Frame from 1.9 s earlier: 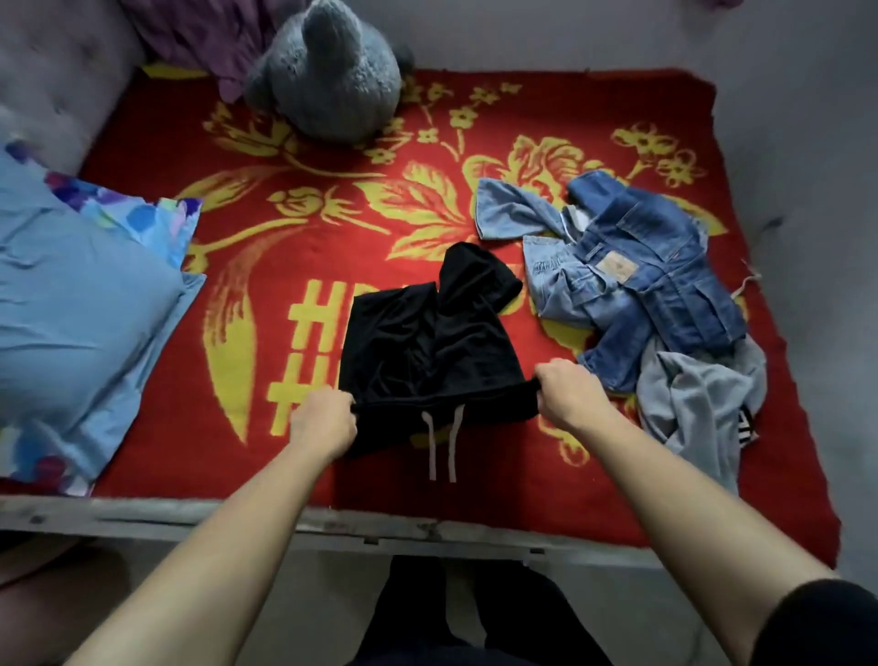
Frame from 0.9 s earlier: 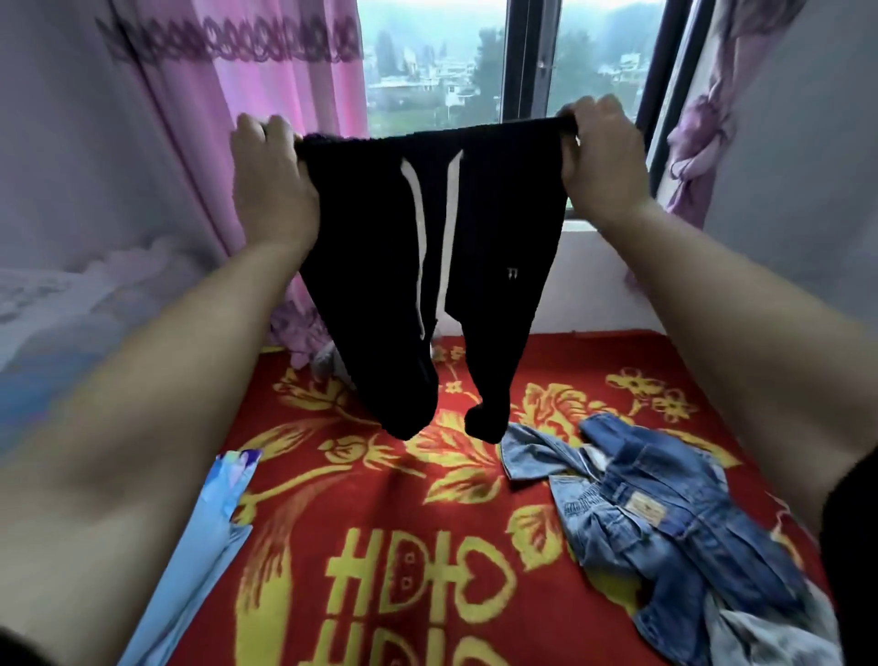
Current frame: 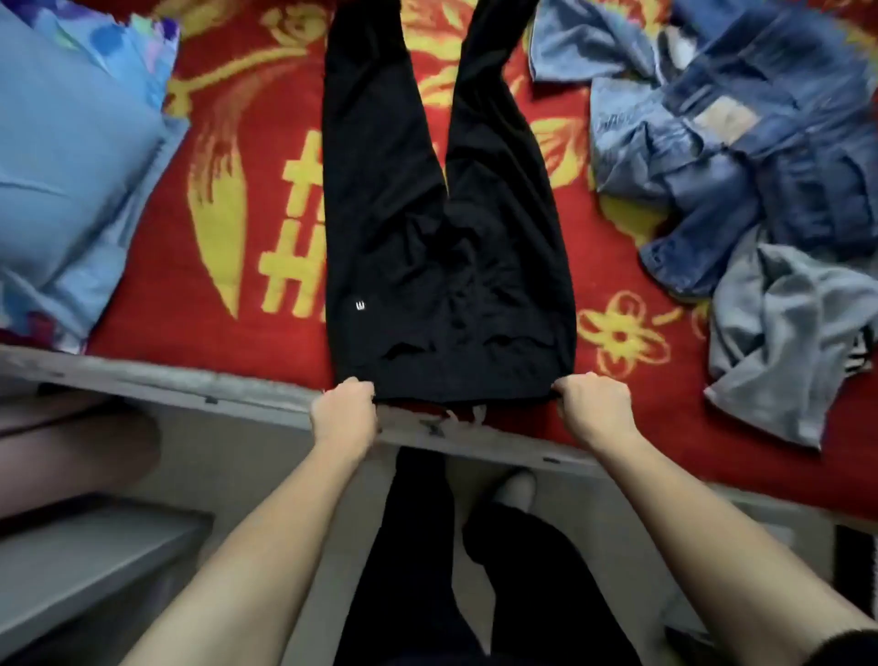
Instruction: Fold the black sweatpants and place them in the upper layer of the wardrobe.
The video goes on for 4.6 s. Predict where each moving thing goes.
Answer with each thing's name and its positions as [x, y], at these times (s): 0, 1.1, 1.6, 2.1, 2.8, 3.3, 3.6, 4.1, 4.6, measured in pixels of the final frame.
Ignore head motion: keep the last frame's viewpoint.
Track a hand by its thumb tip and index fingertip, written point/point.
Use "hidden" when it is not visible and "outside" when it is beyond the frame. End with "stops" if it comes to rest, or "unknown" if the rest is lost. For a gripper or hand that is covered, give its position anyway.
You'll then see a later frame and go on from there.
black sweatpants: [447, 220] [448, 285] [448, 285] [448, 285] [448, 285] [446, 313] [454, 307] [400, 292] [388, 285]
left hand: [362, 404]/[366, 405] [379, 372]/[384, 320] [384, 296]/[373, 270] [415, 256]/[389, 227] [447, 384]/[422, 357] [563, 403]/[546, 393] [560, 410]/[552, 401] [395, 398]/[403, 389] [350, 402]/[340, 401]
right hand: [570, 401]/[562, 399] [532, 343]/[542, 317] [503, 287]/[520, 261] [487, 258]/[519, 223] [527, 354]/[539, 324] [569, 283]/[572, 279] [584, 285]/[576, 283] [403, 240]/[404, 229] [382, 284]/[397, 277]

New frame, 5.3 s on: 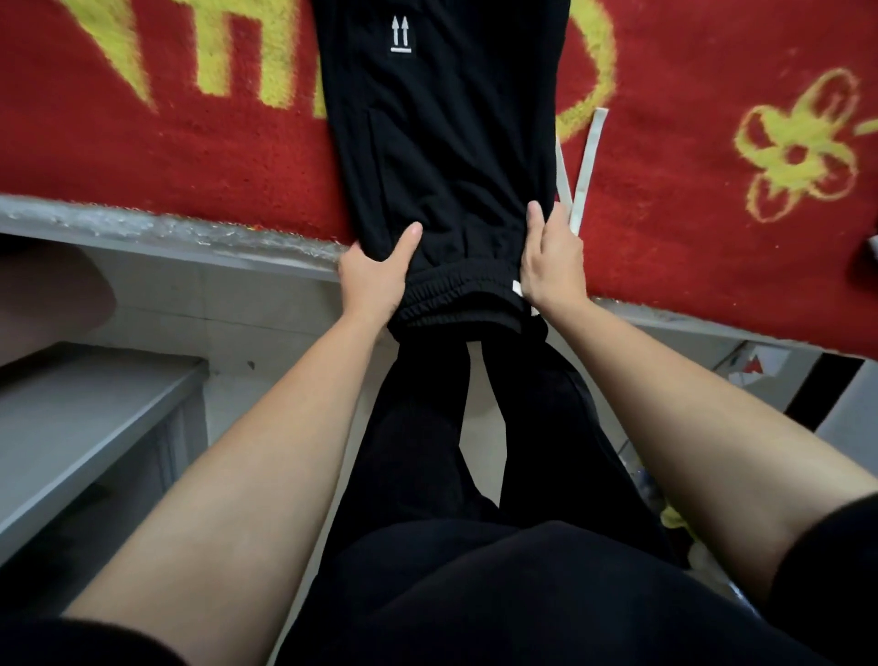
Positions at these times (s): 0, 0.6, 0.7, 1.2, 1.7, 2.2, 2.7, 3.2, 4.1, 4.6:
black sweatpants: [446, 110] [460, 47] [462, 19] outside outside outside outside outside [455, 61] [459, 142]
left hand: [421, 225]/[399, 240] [443, 305]/[391, 284] [435, 279]/[379, 255] outside outside outside outside outside [424, 288]/[400, 296] [433, 318]/[419, 309]
right hand: [539, 209]/[540, 234] [554, 270]/[572, 229] [567, 248]/[581, 199] outside outside outside outside outside [569, 283]/[615, 279] [609, 274]/[600, 281]

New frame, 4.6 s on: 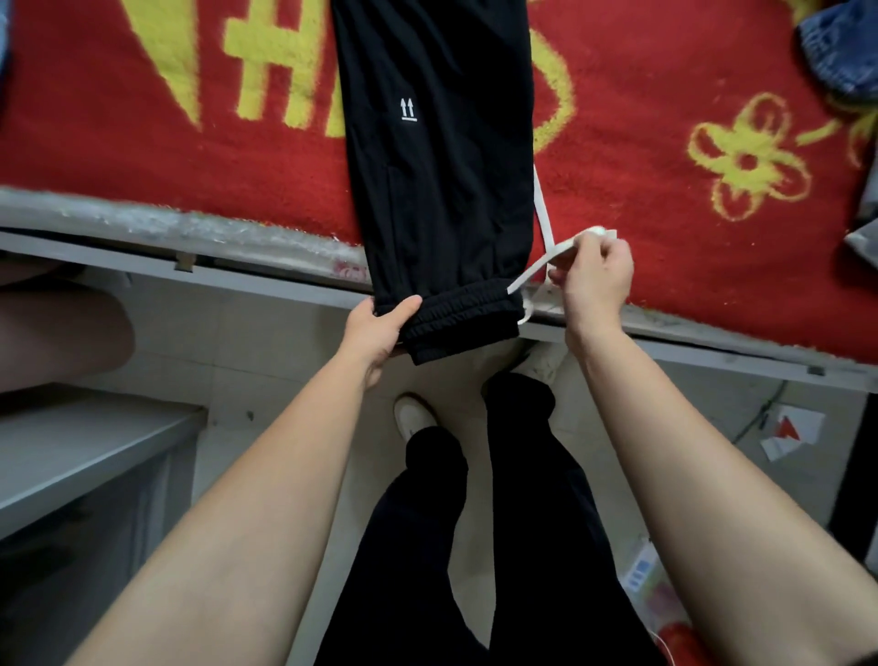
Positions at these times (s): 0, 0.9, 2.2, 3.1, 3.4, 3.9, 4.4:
black sweatpants: [439, 130] [448, 167] [425, 27] [418, 6] [435, 82] outside outside
left hand: [420, 300]/[408, 300] [433, 366]/[417, 357] [379, 76]/[357, 68] [392, 57]/[354, 111] [413, 153]/[380, 192] outside outside
right hand: [582, 242]/[575, 250] [518, 341]/[523, 348] [481, 91]/[492, 75] [482, 60]/[527, 106] [506, 151]/[544, 185] outside outside

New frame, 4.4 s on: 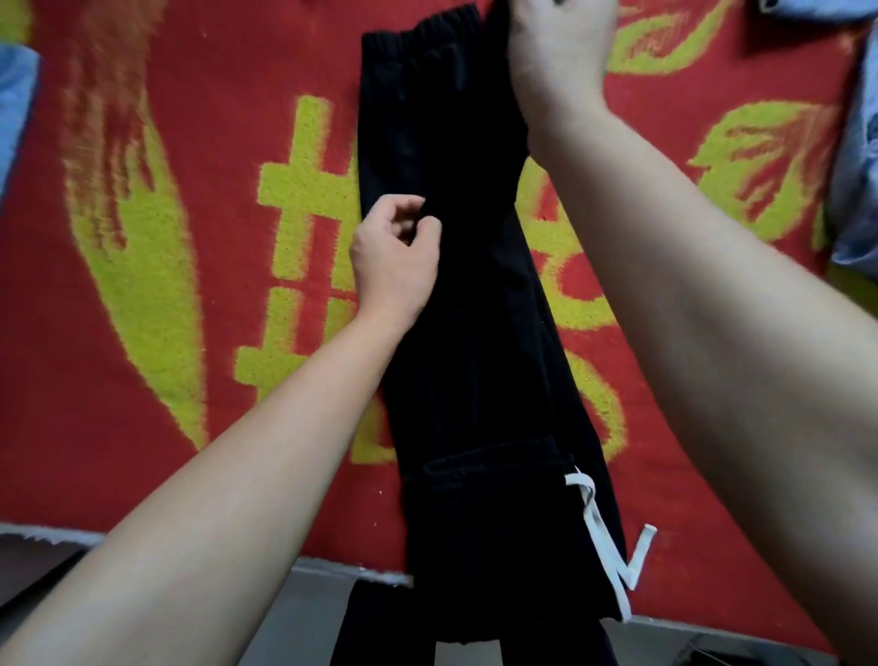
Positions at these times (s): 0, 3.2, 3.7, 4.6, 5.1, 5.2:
black sweatpants: [473, 330] [462, 343] [484, 451] [482, 438] [482, 426] [481, 424]
right hand: outside/[507, 2] [506, 65]/[530, 22] [556, 411]/[535, 390] [486, 305]/[513, 297] [482, 260]/[497, 262] [493, 248]/[505, 243]

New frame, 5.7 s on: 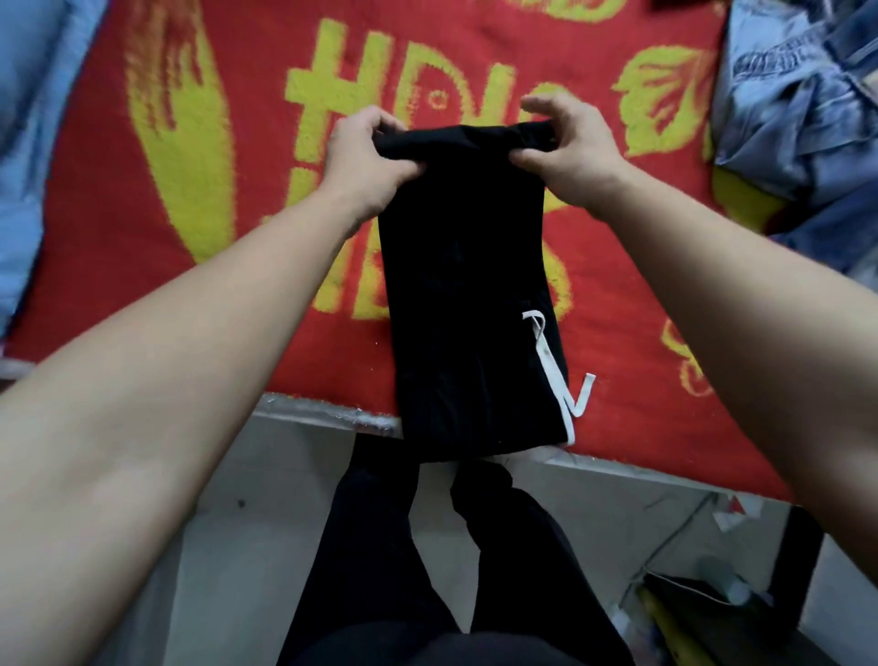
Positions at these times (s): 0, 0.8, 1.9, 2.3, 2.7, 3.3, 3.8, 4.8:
black sweatpants: [469, 288] [487, 396] [499, 374] [496, 364] [453, 414] hidden hidden hidden
left hand: [418, 169]/[408, 142] [465, 489]/[465, 466] [464, 387]/[418, 352] [465, 395]/[424, 352] [389, 456]/[321, 411] unknown
right hand: [513, 157]/[518, 112] [547, 476]/[523, 446] [555, 376]/[583, 336] [532, 382]/[544, 358] [531, 396]/[536, 348] unknown

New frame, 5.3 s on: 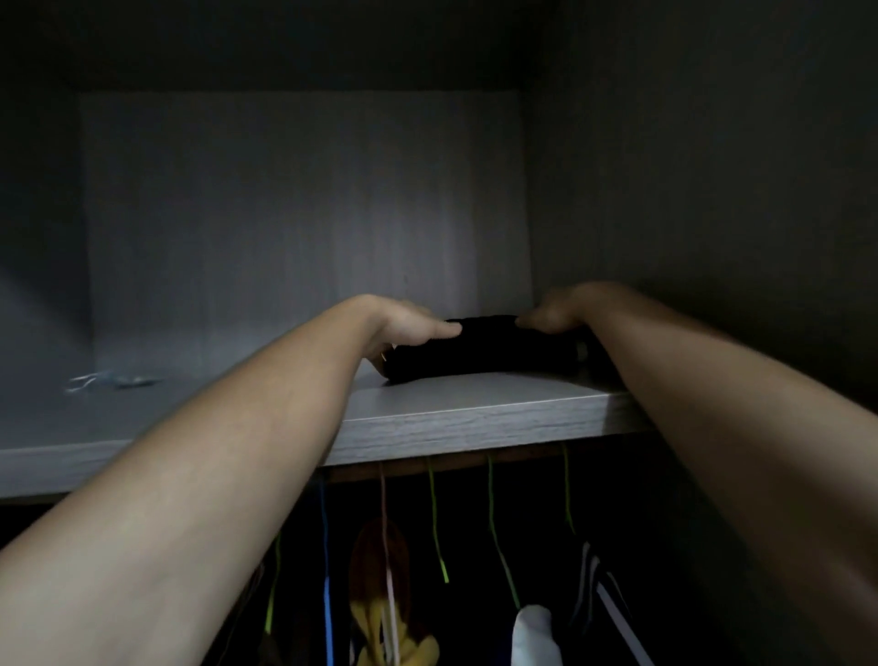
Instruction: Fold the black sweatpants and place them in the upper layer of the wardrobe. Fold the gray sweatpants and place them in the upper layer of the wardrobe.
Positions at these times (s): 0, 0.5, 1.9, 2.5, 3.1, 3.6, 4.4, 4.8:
left hand: [460, 334]/[439, 335] [436, 359]/[434, 315] unknown
right hand: [515, 323]/[543, 323] [534, 337]/[517, 312] unknown

